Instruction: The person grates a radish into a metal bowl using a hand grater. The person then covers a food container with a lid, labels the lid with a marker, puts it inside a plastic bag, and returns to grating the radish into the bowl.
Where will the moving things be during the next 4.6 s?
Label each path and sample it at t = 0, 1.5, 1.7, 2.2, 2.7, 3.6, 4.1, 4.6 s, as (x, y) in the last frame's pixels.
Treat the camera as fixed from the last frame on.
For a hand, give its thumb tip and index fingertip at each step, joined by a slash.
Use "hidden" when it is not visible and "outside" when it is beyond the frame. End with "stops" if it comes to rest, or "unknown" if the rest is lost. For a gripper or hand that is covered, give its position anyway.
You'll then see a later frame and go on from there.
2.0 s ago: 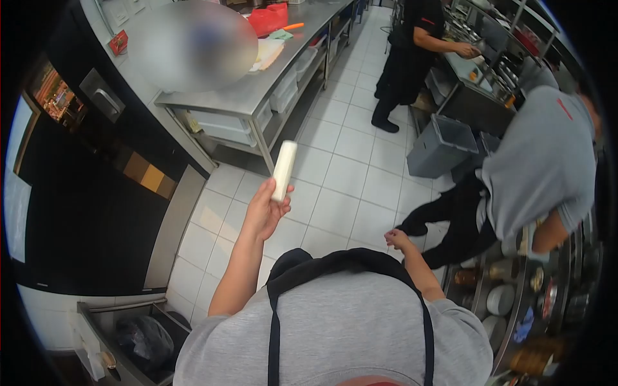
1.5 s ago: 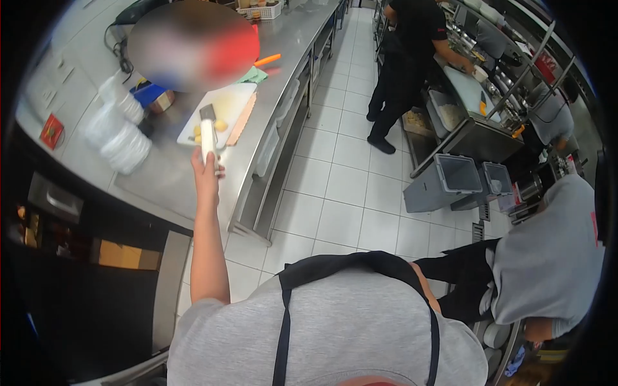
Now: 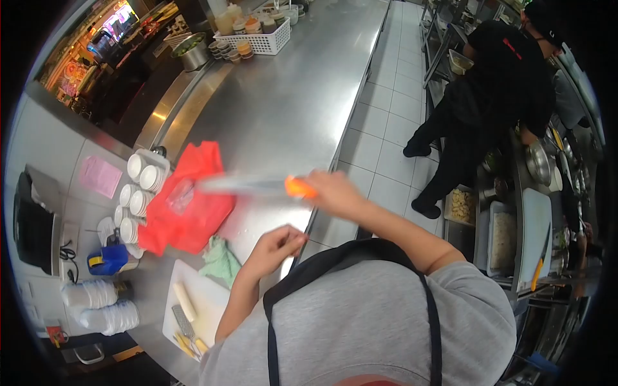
orange-handled knife: (259, 185) outside outside outside outside outside outside outside
left hand: (301, 238)/(304, 238) (323, 53)/(313, 41) (336, 70)/(324, 65) (340, 69)/(330, 71) (340, 69)/(329, 72) (340, 69)/(330, 71) (343, 71)/(332, 70) (429, 108)/(434, 112)
right hand: (308, 199)/(299, 182) outside outside outside outside (262, 1)/outside (321, 15)/(320, 14) (385, 68)/(381, 69)

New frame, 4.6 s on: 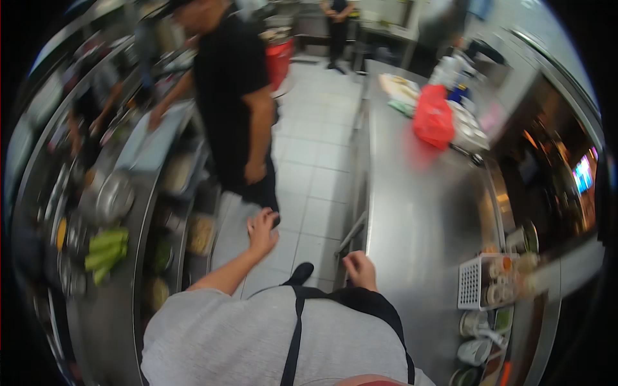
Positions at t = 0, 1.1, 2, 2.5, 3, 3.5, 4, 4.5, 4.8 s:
metal mixing bowl: hidden hidden hidden hidden hidden (218, 241) (337, 180) (361, 137) (361, 113)
left hand: (277, 232)/(276, 215) (88, 374)/(81, 374) unknown
right hand: (347, 259)/(350, 259) (313, 238)/(316, 238) (244, 251)/(247, 248) unknown

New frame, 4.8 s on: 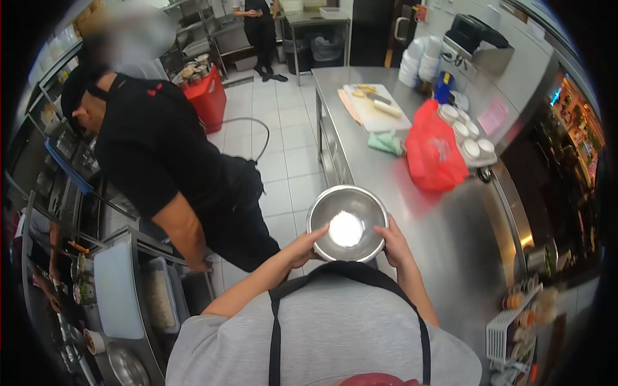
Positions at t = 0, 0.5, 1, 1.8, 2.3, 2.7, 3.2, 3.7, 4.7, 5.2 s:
metal mixing bowl: (348, 225) (320, 87) (286, 52) (247, 66) (261, 35) (264, 33) (284, 24) (289, 10) (279, 4) outside
left hand: (323, 223)/(326, 227) (311, 96)/(318, 100) (283, 58)/(287, 62) (245, 74)/(246, 78) (258, 40)/(259, 44) (261, 39)/(263, 42) (280, 26)/(282, 29) (287, 10)/(288, 13) (278, 5)/(275, 3) (280, 3)/(278, 3)
right hand: (376, 226)/(377, 212) (382, 154)/(389, 140) (389, 147)/(391, 136) (293, 54)/(291, 53) (339, 16)/(335, 16) (294, 26)/(293, 29) (317, 79)/(318, 81) (325, 61)/(327, 62) (298, 49)/(298, 51) (305, 40)/(304, 38)

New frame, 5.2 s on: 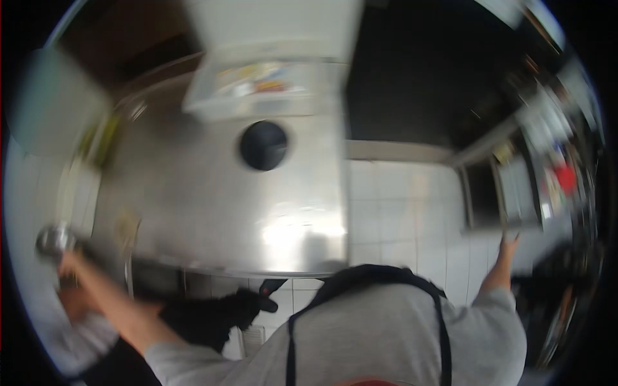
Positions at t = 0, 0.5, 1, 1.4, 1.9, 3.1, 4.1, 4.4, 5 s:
peeled white radish: (556, 189) (556, 189) (556, 189) (556, 189) (556, 189) (556, 189) (555, 172) (560, 183) (567, 199)
metal mixing bowl: (58, 241) (358, 206) (557, 162) (563, 179) (567, 198) (568, 189) (558, 201) stops
metal hand grater: (554, 189) (554, 189) (554, 189) (554, 189) (554, 189) (554, 189) (554, 189) (555, 175) (567, 189)
white cutting board: (553, 193) (553, 193) (553, 193) (553, 193) (553, 193) (552, 190) (545, 174) stops
peach-colored cloth: hidden hidden (556, 211) (556, 211) (556, 211) (555, 208) (554, 194) stops

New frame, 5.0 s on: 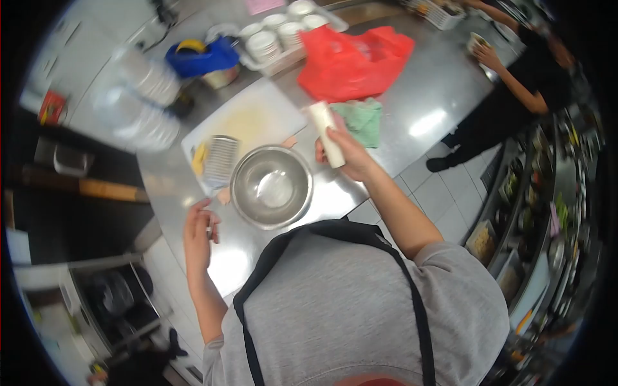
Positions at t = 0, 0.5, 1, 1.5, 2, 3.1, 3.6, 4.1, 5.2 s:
peeled white radish: (326, 134) (268, 170) (257, 189) (249, 172) (240, 186) (230, 186) (235, 179) (232, 183) (243, 170)
metal hand grater: (219, 163) (253, 202) (263, 210) (262, 203) (262, 207) hidden (264, 207) (263, 209) (261, 199)
left hand: (203, 210)/(208, 200) (251, 236)/(246, 221) (273, 223)/(270, 230) (265, 216)/(264, 216) (263, 215)/(263, 216) (264, 210)/(263, 211) (263, 216)/(260, 218) stops
right hand: (323, 134)/(318, 130) (247, 173)/(252, 156) (233, 205)/(239, 194) (227, 180)/(235, 174) (225, 188)/(231, 180) (220, 183)/(229, 173) (224, 192)/(232, 178) (219, 193)/(228, 182) (225, 180)/(234, 169)

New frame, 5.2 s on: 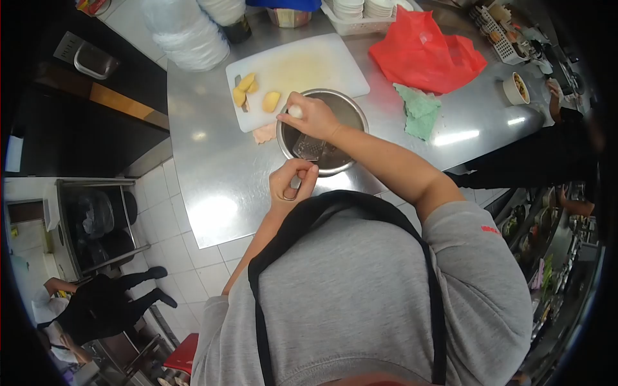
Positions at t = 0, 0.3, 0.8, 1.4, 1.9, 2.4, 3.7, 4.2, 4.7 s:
peeled white radish: (296, 113) (325, 102) (330, 108) stops
green cloth: (419, 111) (419, 111) (430, 113) (482, 132) (466, 161) (476, 101) (454, 116) stops
white paper food container: (517, 89) (517, 89) (517, 89) (517, 89) (517, 89) (517, 89) (502, 109) (504, 109) (488, 101)
left hand: (314, 169)/(312, 170) (310, 174)/(304, 164) (268, 183)/(228, 137) (476, 191)/(463, 154) (465, 134)/(471, 142) (483, 94)/(474, 95) (501, 116)/(487, 98) (507, 111)/(490, 97) (490, 99)/(476, 99)
right hand: (279, 115)/(291, 107) (305, 80)/(311, 79) (401, 91)/(416, 79) (492, 137)/(490, 132) (487, 177)/(487, 160) (527, 108)/(531, 105) (514, 125)/(511, 115) (513, 124)/(510, 115) (497, 170)/(493, 173)

